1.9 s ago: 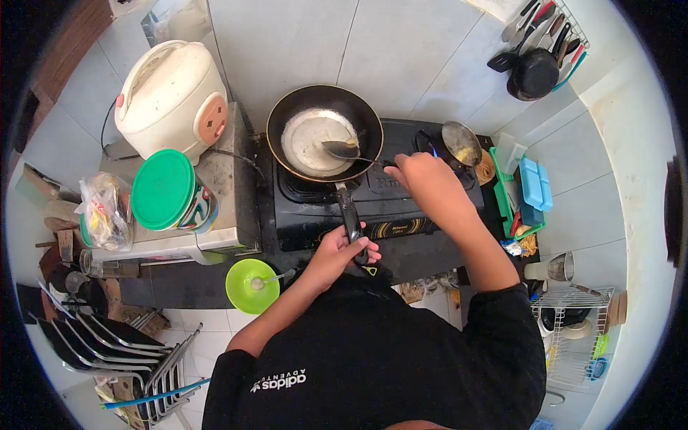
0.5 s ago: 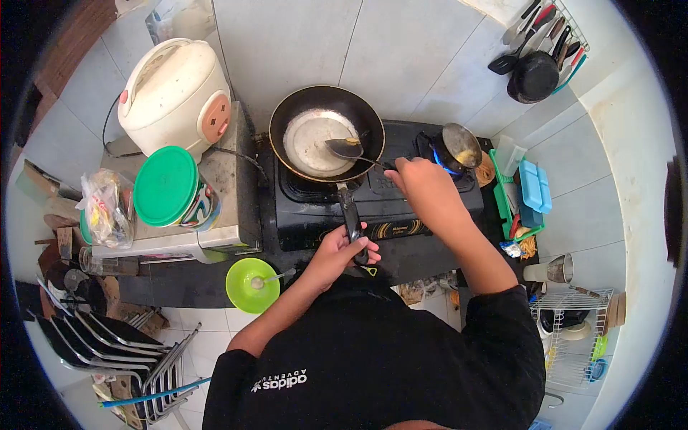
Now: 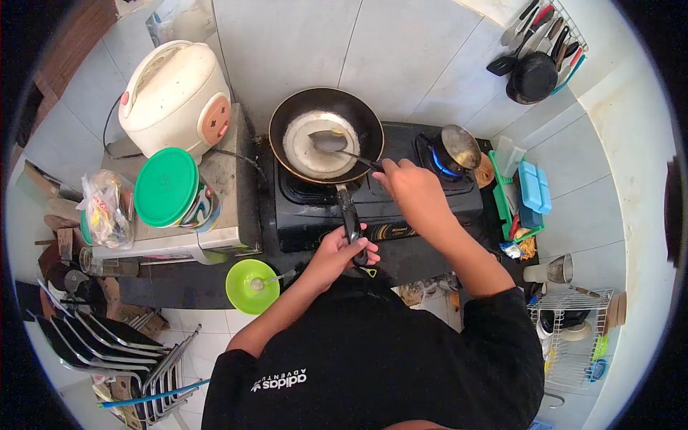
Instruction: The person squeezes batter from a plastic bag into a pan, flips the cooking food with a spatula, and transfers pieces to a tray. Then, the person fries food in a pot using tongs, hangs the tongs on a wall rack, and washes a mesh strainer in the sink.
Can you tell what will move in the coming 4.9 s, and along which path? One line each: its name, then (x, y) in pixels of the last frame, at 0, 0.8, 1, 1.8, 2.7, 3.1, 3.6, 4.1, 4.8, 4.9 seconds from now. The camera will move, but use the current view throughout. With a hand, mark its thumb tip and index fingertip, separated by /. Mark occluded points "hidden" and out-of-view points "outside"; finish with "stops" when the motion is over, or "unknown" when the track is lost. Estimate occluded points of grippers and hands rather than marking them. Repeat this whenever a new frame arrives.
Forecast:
metal spatula with black handle: (348, 154) (358, 158) (398, 139) (400, 178) (393, 176) stops
left hand: (364, 239)/(367, 227) (363, 240)/(366, 228) (361, 241)/(365, 229) (345, 253)/(354, 242) (362, 267)/(363, 265) (411, 258)/(407, 255) (448, 259)/(444, 252) (445, 251)/(441, 245) (399, 259)/(396, 253) (391, 260)/(389, 254)
right hand: (378, 177)/(393, 175) (414, 178)/(409, 186) (440, 195)/(431, 190) (416, 222)/(426, 211) (446, 255)/(448, 240) (508, 244)/(511, 242) (510, 224)/(521, 221) (516, 224)/(526, 219) (540, 25)/(536, 20) (534, 22)/(531, 18)

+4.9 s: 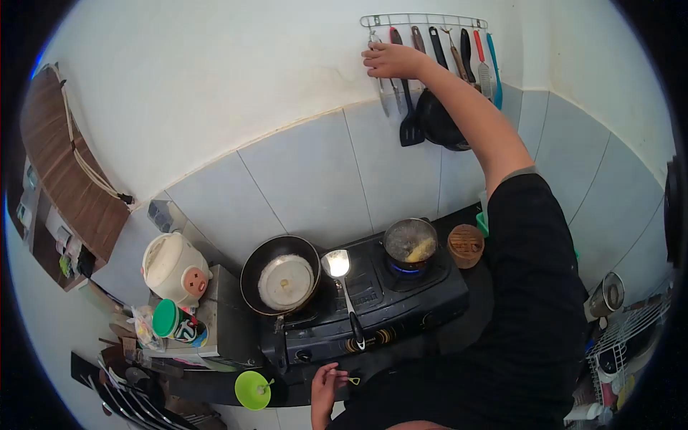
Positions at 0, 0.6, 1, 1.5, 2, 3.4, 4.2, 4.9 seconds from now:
steel tongs: (384, 82) (388, 33) (395, 47) (440, 206) (434, 229) (421, 233) (419, 233) (409, 178)
right hand: (381, 69)/(374, 69) (392, 40)/(375, 20) (426, 54)/(417, 32) (458, 204)/(449, 190) (447, 220)/(440, 213) (435, 228)/(436, 220) (434, 224)/(433, 220) (431, 168)/(410, 157)

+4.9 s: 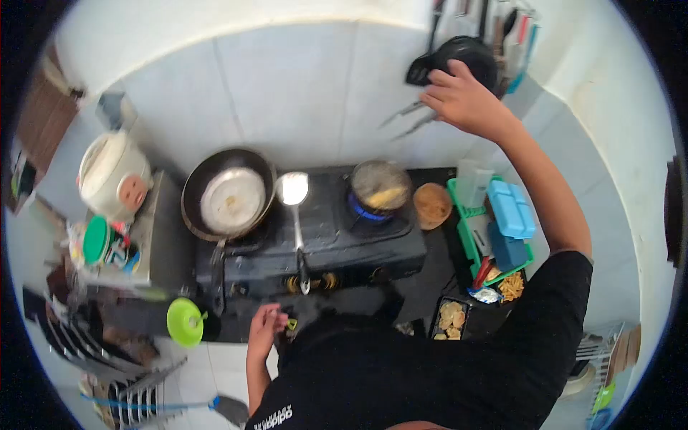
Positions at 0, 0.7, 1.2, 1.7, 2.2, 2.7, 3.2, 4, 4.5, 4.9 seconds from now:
steel tongs: (412, 117) (415, 11) (413, 9) (415, 12) (421, 16) (414, 12) (404, 9) stops
left hand: (273, 310)/(279, 307) (268, 321)/(273, 316) (258, 322)/(264, 317) (254, 322)/(259, 317) (259, 329)/(259, 321) (262, 327)/(264, 315) (262, 324)/(265, 322) (243, 305)/(252, 302) (240, 300)/(249, 299) (241, 316)/(252, 317)
right hand: (442, 117)/(424, 96) outside outside outside outside outside (418, 16)/(392, 7) (328, 320)/(325, 315) (305, 333)/(303, 327) (295, 274)/(311, 267)

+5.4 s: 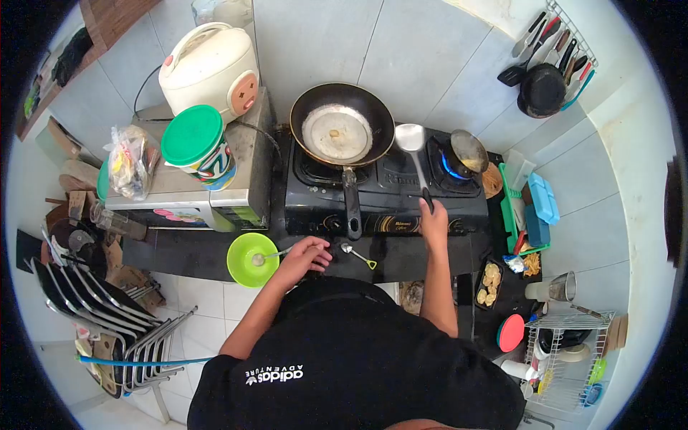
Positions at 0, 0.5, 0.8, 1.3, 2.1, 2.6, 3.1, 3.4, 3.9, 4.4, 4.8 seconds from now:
metal spatula with black handle: (419, 169) (377, 141) (366, 145) (366, 142) (377, 142) (375, 140) (375, 141) (379, 142) (376, 136) (367, 146) (372, 145)
left hand: (321, 245)/(327, 246) (315, 236)/(322, 237) (310, 233)/(317, 234) stops
right hand: (420, 199)/(421, 208) (396, 177)/(405, 174) (383, 177)/(393, 173) (383, 176)/(392, 173) (392, 176)/(401, 177) (389, 171)/(399, 172) (390, 171)/(399, 173) (393, 172)/(402, 173) (396, 171)/(403, 175) (388, 176)/(397, 178) (393, 176)/(401, 179)

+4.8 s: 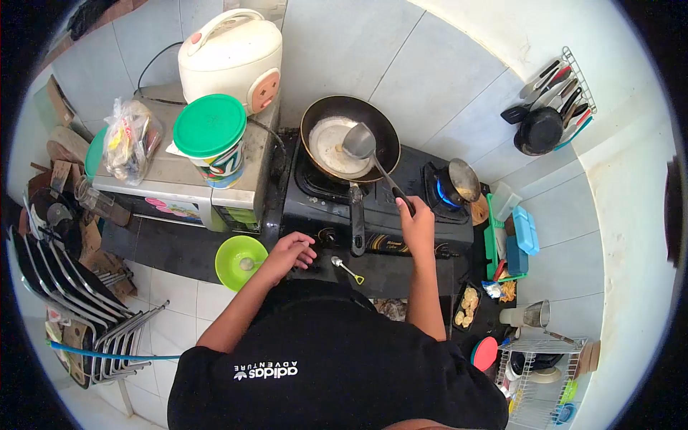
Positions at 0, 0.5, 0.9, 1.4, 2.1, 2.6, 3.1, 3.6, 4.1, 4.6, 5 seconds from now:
metal spatula with black handle: (378, 164) (389, 168) (399, 170) (429, 181) (447, 198) (430, 176) (404, 180) (381, 172) (363, 148) stops
left hand: (306, 242)/(313, 243) (305, 243)/(312, 244) (306, 246)/(315, 247) (330, 247)/(327, 251) (340, 243)/(329, 242) (333, 253)/(325, 243) (314, 265)/(307, 254) (312, 255)/(313, 249) (293, 250)/(294, 244) (294, 252)/(296, 247) (298, 256)/(300, 250)
right hand: (399, 199)/(406, 202) (408, 201)/(413, 205) (418, 201)/(421, 206) (447, 224)/(433, 230) (457, 240)/(454, 242) (456, 203)/(456, 214) (424, 184)/(430, 181) (403, 183)/(403, 185) (383, 173)/(392, 171) (391, 172)/(397, 162) (395, 169)/(400, 159)

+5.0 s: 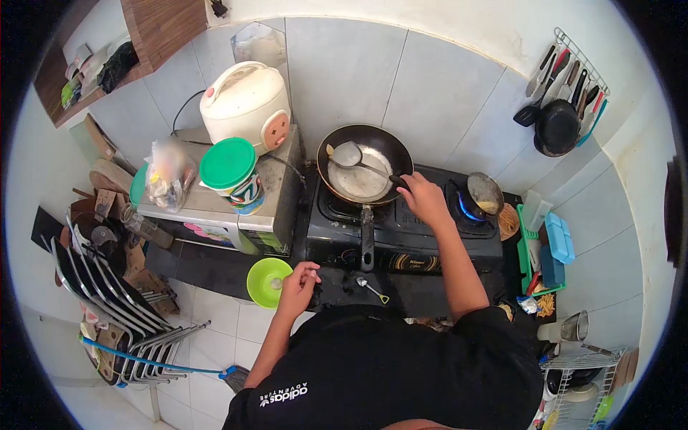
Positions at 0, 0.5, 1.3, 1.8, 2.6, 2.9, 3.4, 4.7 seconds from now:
metal spatula with black handle: (369, 168) (369, 173) (372, 180) (399, 181) (380, 176) (384, 173) (388, 172) (393, 183)
left hand: (315, 273)/(317, 269) (318, 276)/(320, 271) (325, 278)/(328, 273) (324, 277)/(327, 273) (330, 270)/(336, 267) (330, 274)/(335, 270) (335, 270)/(342, 267) (392, 246)/(378, 253)
right hand: (401, 189)/(406, 178) (404, 191)/(408, 181) (408, 198)/(411, 188) (434, 196)/(435, 183) (419, 185)/(417, 173) (422, 182)/(421, 170) (429, 180)/(426, 169) (425, 200)/(426, 195)

